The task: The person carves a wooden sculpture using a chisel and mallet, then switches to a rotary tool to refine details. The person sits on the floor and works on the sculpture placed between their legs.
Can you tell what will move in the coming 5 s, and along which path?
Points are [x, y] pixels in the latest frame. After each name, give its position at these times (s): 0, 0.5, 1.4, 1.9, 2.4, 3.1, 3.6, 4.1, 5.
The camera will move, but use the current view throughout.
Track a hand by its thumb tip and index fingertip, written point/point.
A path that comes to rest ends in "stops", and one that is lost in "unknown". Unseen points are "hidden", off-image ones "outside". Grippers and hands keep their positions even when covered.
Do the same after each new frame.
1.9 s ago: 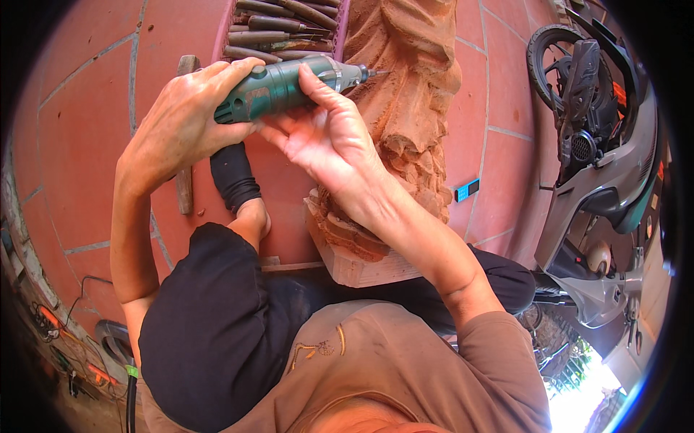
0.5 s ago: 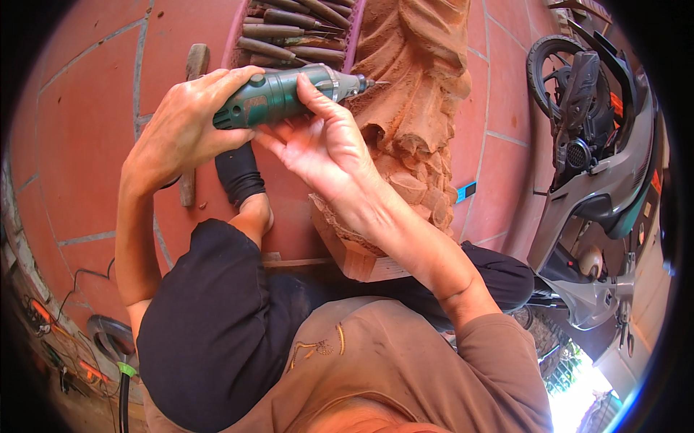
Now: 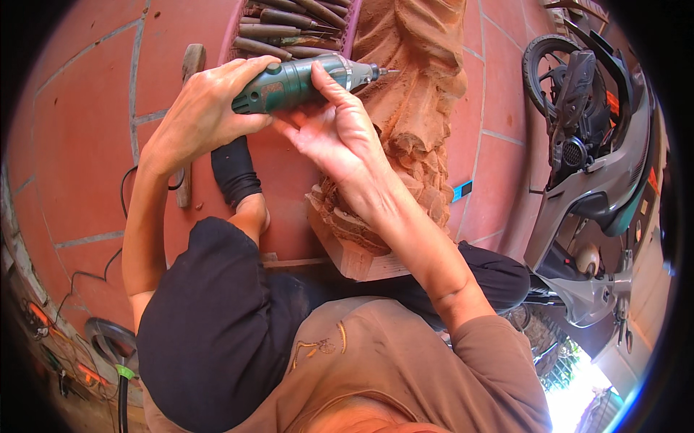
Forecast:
green rotary tool: [300, 82] [310, 73] [286, 95] [278, 106] [270, 119] [269, 117] [268, 117] [268, 118] [283, 78]
left hand: [255, 115]/[277, 58] [270, 102]/[283, 49] [246, 126]/[263, 73] [244, 135]/[257, 84] [233, 149]/[246, 103] [233, 147]/[247, 98] [231, 147]/[246, 98] [232, 147]/[247, 100] [248, 113]/[257, 60]
right hand: [318, 65]/[301, 66] [328, 54]/[310, 57] [304, 74]/[284, 81] [290, 88]/[279, 92] [278, 102]/[272, 108] [282, 98]/[272, 104] [281, 98]/[273, 104] [281, 100]/[272, 106] [295, 59]/[287, 61]

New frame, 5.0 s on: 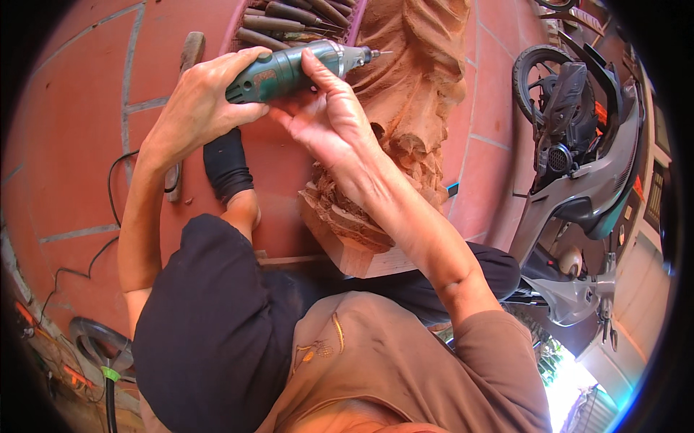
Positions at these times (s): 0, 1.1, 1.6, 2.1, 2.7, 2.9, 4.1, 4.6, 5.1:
green rotary tool: [293, 71] [328, 44] [325, 50] [326, 57] [313, 74] [315, 70] [285, 92] [288, 73] [298, 69]
left hand: [253, 104]/[268, 50] [296, 72]/[301, 23] [288, 80]/[299, 27] [286, 87]/[302, 33] [276, 105]/[288, 49] [272, 99]/[290, 43] [243, 121]/[262, 69] [248, 103]/[266, 50] [258, 96]/[275, 45]
right hand: [308, 53]/[296, 55] [346, 24]/[329, 22] [345, 30]/[327, 30] [345, 38]/[327, 39] [333, 54]/[307, 55] [335, 48]/[311, 50] [298, 74]/[279, 77] [305, 53]/[289, 58] [312, 50]/[298, 55]

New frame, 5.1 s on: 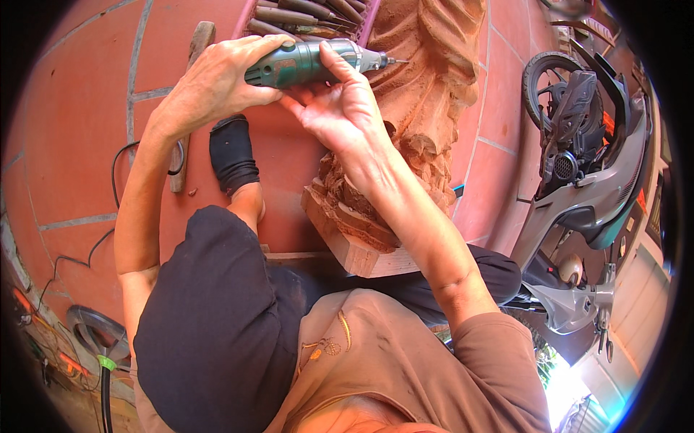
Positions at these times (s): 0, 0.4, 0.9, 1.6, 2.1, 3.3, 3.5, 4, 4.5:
green rotary tool: [309, 63] [299, 75] [287, 86] [278, 95] [275, 98] [276, 98] [277, 99] [277, 99] [284, 86]
left hand: [267, 89]/[286, 38] [256, 99]/[278, 49] [248, 108]/[269, 63] [245, 119]/[259, 74] [240, 121]/[256, 77] [246, 121]/[257, 78] [244, 122]/[257, 80] [243, 124]/[256, 80] [248, 110]/[265, 63]
right hand: [325, 45]/[309, 49] [312, 56]/[297, 61] [296, 71]/[288, 73] [287, 79]/[282, 86] [283, 82]/[279, 88] [283, 81]/[281, 86] [281, 82]/[279, 89] [283, 82]/[279, 90] [293, 68]/[288, 74]

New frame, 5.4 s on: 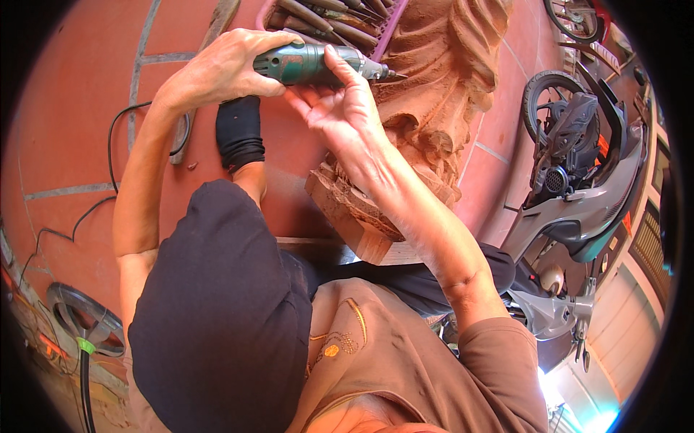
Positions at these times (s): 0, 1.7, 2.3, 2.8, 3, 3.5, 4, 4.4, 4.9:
green rotary tool: [313, 65] [323, 63] [344, 48] [353, 38] [357, 34] [360, 32] [341, 45] [328, 54] [309, 68]
left hand: [272, 84]/[297, 38] [280, 83]/[305, 38] [299, 67]/[327, 24] [311, 52]/[339, 11] [317, 50]/[343, 8] [323, 53]/[348, 8] [294, 63]/[326, 19] [283, 73]/[315, 30] [271, 85]/[293, 42]
right hand: [328, 48]/[315, 54] [337, 48]/[327, 54] [358, 34]/[345, 38] [372, 23]/[361, 26] [375, 20]/[364, 22] [380, 18]/[366, 22] [359, 32]/[345, 34] [344, 41]/[332, 44] [322, 54]/[312, 58]

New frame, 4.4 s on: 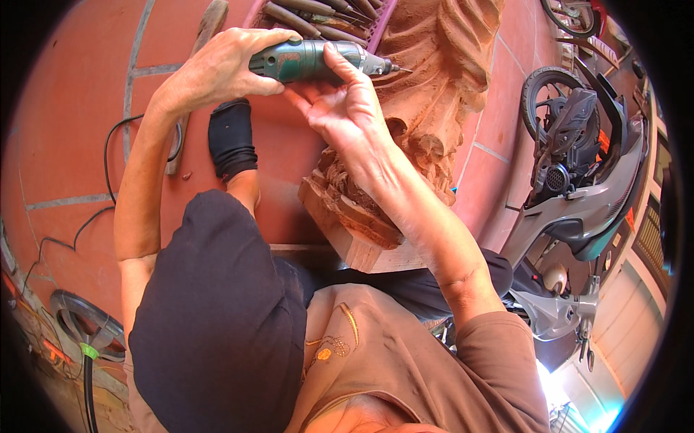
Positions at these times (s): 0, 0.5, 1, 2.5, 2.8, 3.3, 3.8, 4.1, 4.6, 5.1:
green rotary tool: [312, 61] [295, 75] [286, 82] [256, 54] [256, 52] [276, 52] [331, 42] [341, 39] stops
left hand: [268, 82]/[299, 37] [257, 95]/[278, 50] [252, 102]/[268, 58] [233, 105]/[225, 53] [234, 102]/[224, 51] [250, 96]/[248, 46] [301, 76]/[307, 23] [309, 70]/[315, 19] stops
right hand: [327, 47]/[318, 49] [306, 60]/[299, 64] [298, 66]/[287, 75] [334, 154]/[351, 129] [379, 86]/[388, 60] [299, 74]/[280, 73] [347, 34]/[318, 36] [357, 29]/[330, 32] [359, 28]/[334, 30] unknown

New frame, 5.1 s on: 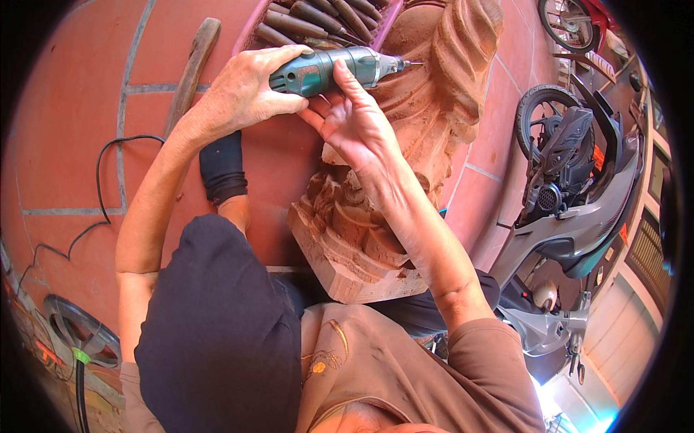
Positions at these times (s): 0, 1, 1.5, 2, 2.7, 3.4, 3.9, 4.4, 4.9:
green rotary tool: [330, 71] [314, 82] [305, 86] [294, 96] [287, 191] [406, 164] [427, 135] [431, 105] [428, 103]
left hand: [298, 105]/[307, 49] [282, 109]/[293, 63] [273, 119]/[284, 68] [255, 136]/[266, 76] [217, 265]/[231, 170] [311, 217]/[430, 126] [361, 167]/[447, 102] [372, 125]/[451, 68] [369, 124]/[444, 61]

